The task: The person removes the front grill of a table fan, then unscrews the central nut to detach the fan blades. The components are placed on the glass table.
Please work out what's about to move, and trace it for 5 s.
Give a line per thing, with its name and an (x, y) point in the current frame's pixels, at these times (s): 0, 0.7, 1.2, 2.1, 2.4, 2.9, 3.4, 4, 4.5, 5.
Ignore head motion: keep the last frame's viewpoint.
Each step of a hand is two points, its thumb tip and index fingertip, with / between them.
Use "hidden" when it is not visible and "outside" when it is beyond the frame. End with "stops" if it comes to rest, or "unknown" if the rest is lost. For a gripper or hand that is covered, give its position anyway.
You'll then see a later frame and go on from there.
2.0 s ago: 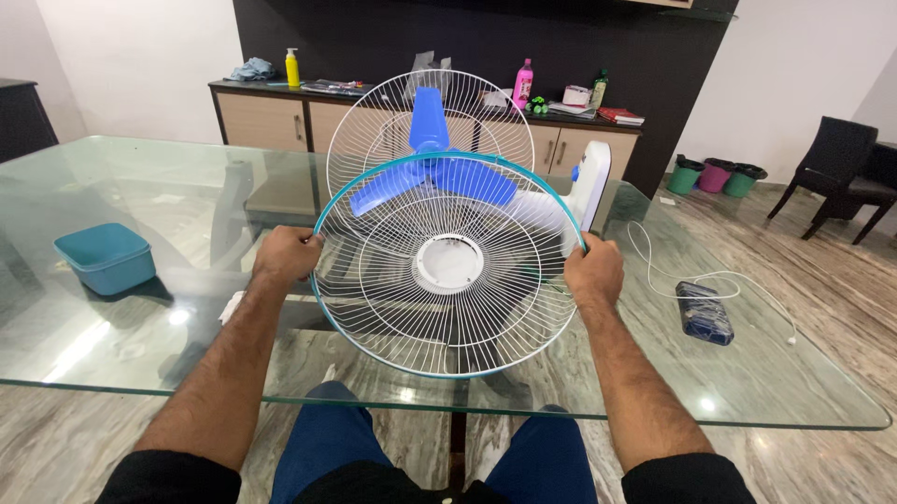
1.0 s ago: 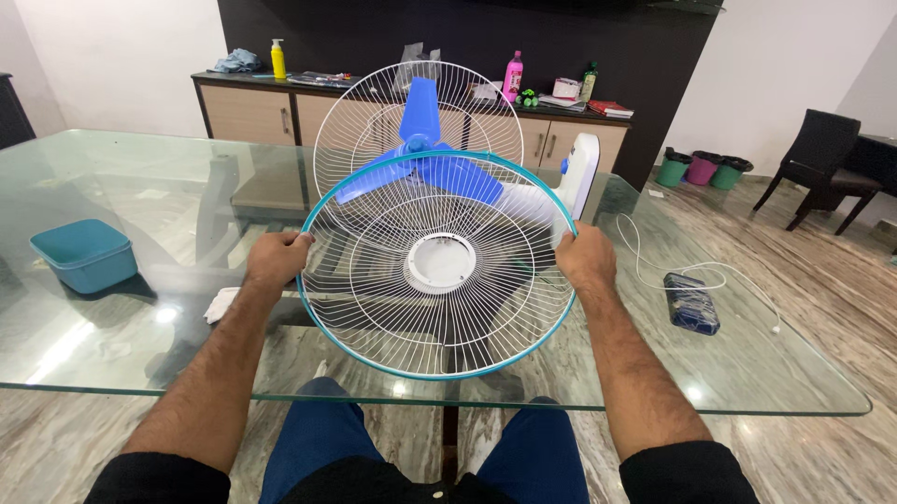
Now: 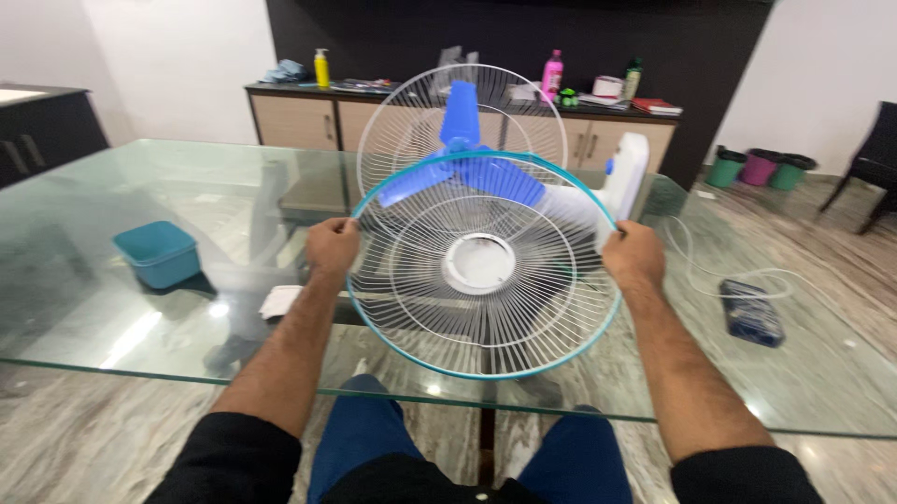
white wire fan grill with teal rim: (479, 265) (484, 264) (478, 270) (472, 278) (475, 277) (472, 279) (465, 301) (469, 299) (467, 313) (462, 321)
left hand: (353, 219)/(349, 221) (361, 219)/(357, 225) (356, 219)/(351, 231) (351, 226)/(348, 244) (351, 224)/(349, 243) (352, 226)/(346, 240) (346, 242)/(341, 267) (349, 237)/(341, 261) (362, 223)/(356, 230) (356, 233)/(349, 243)
right hand: (614, 235)/(617, 226) (618, 240)/(623, 227) (608, 242)/(612, 233) (603, 243)/(604, 235) (602, 242)/(605, 233) (605, 234)/(601, 226) (590, 244)/(588, 249) (584, 259)/(590, 255) (585, 262)/(588, 267) (581, 264)/(581, 265)

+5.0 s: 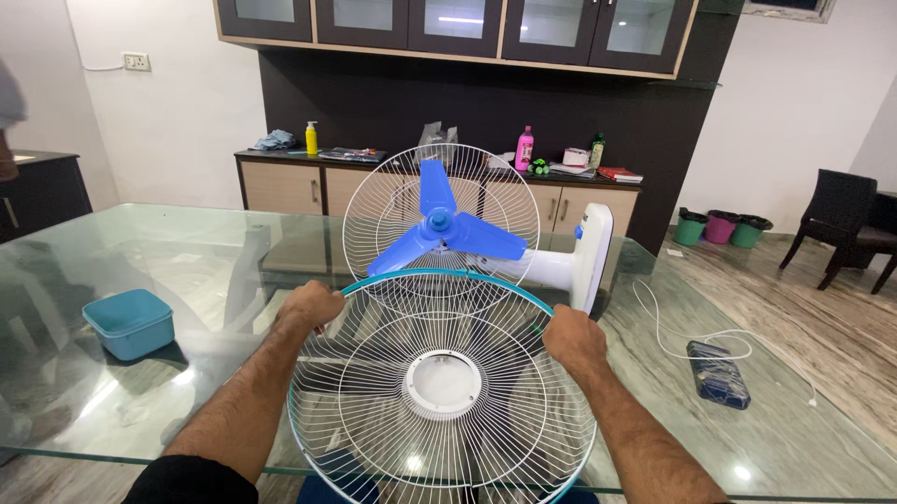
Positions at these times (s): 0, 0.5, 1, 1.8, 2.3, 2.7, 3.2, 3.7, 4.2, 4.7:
white wire fan grill with teal rim: (442, 385) (440, 387) (438, 390) (439, 390) (439, 388) (440, 390) (438, 390) (444, 337) (457, 323) (460, 321)
left hand: (336, 297)/(329, 307) (342, 302)/(330, 313) (339, 300)/(327, 320) (334, 297)/(324, 323) (334, 295)/(322, 320) (332, 301)/(319, 310) (343, 299)/(328, 312) (329, 273)/(324, 278) (343, 280)/(341, 281) (328, 277)/(331, 283)
right hand: (556, 325)/(556, 325) (546, 313)/(537, 312) (542, 320)/(543, 316) (543, 320)/(545, 321) (542, 320)/(547, 322) (543, 320)/(547, 322) (542, 320)/(543, 325) (561, 283)/(568, 288) (578, 312)/(576, 295) (579, 313)/(581, 294)

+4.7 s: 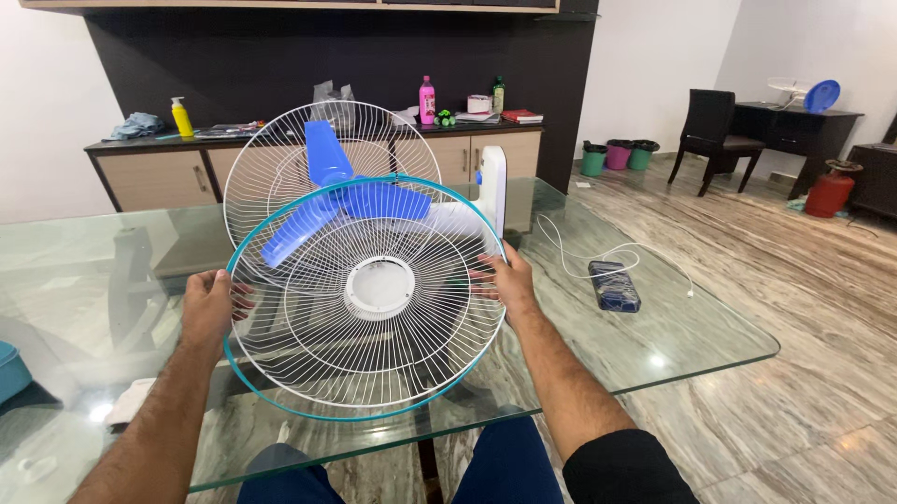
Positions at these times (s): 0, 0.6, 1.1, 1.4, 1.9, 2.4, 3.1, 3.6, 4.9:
white wire fan grill with teal rim: (378, 290) (379, 283) (378, 281) (378, 283) (377, 283) (375, 290) (381, 281) (379, 286) (357, 275)
left hand: (220, 272)/(227, 278) (229, 284)/(241, 268) (222, 289)/(244, 275) (233, 285)/(247, 274) (226, 276)/(247, 286) (227, 281)/(238, 285) (264, 305)/(271, 308) (248, 322)/(261, 322) (233, 321)/(243, 323)
right hand: (492, 258)/(492, 240) (494, 257)/(497, 238) (491, 256)/(497, 239) (487, 257)/(490, 239) (495, 250)/(500, 234) (495, 246)/(495, 237) (502, 243)/(504, 245) (512, 255)/(503, 248) (472, 308)/(487, 300)

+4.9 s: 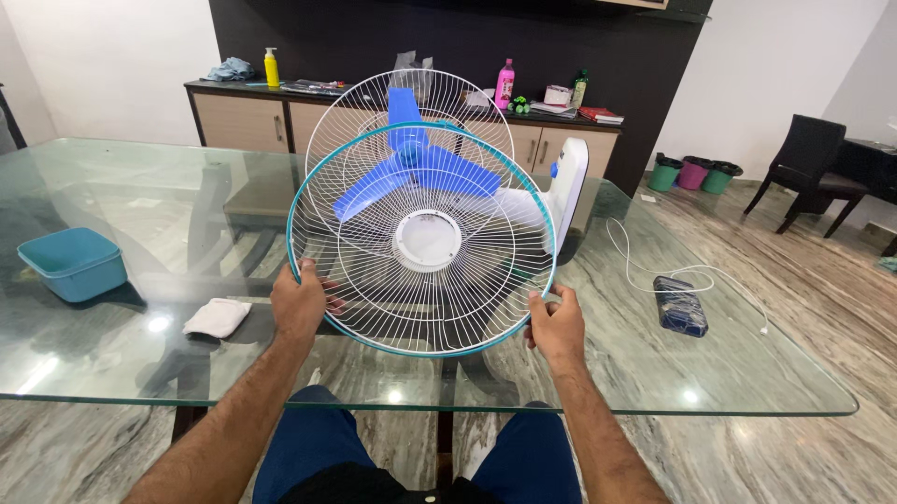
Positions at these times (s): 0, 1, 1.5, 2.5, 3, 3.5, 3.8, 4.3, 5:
white wire fan grill with teal rim: (426, 239) (429, 238) (428, 228) stops
left hand: (309, 259)/(316, 263) (306, 256)/(315, 263) (309, 252)/(329, 275) (309, 260)/(313, 269) (309, 260)/(312, 267) (342, 284)/(320, 261) (350, 293)/(331, 266) (370, 296)/(327, 253) (384, 295)/(380, 296)
right hand: (532, 293)/(546, 289) (532, 290)/(543, 277) (537, 289)/(537, 284) (524, 296)/(534, 294) (526, 288)/(526, 292) (513, 297)/(527, 290) (518, 296)/(529, 289) (523, 289)/(534, 289) (501, 309)/(515, 294)

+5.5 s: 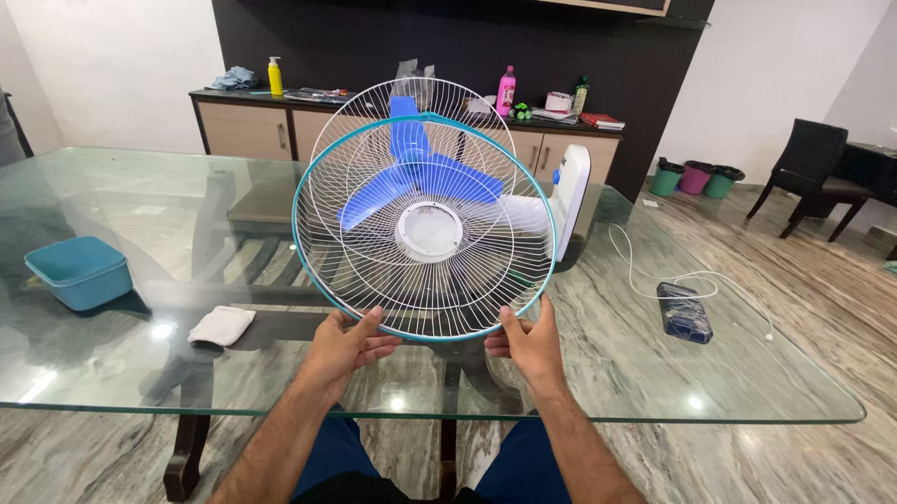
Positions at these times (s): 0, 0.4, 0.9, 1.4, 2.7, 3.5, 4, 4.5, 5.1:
white wire fan grill with teal rim: (428, 231) (436, 237) (458, 246) (458, 249) (454, 264) (440, 291) (439, 280) (415, 206) (446, 233)
left hand: (375, 307)/(371, 316) (374, 311)/(373, 319) (377, 312)/(374, 318) (375, 311)/(379, 327) (334, 260)/(323, 272) (322, 229)/(319, 233) (319, 216)/(314, 223) (297, 218)/(289, 228) (365, 307)/(364, 312)
right hand: (505, 308)/(536, 291) (453, 349)/(454, 322) (440, 359)/(442, 350) (437, 367)/(437, 354) (438, 384)/(444, 375) (435, 411)/(447, 405) (439, 419)/(452, 409) (505, 292)/(504, 277) (539, 271)/(566, 245)

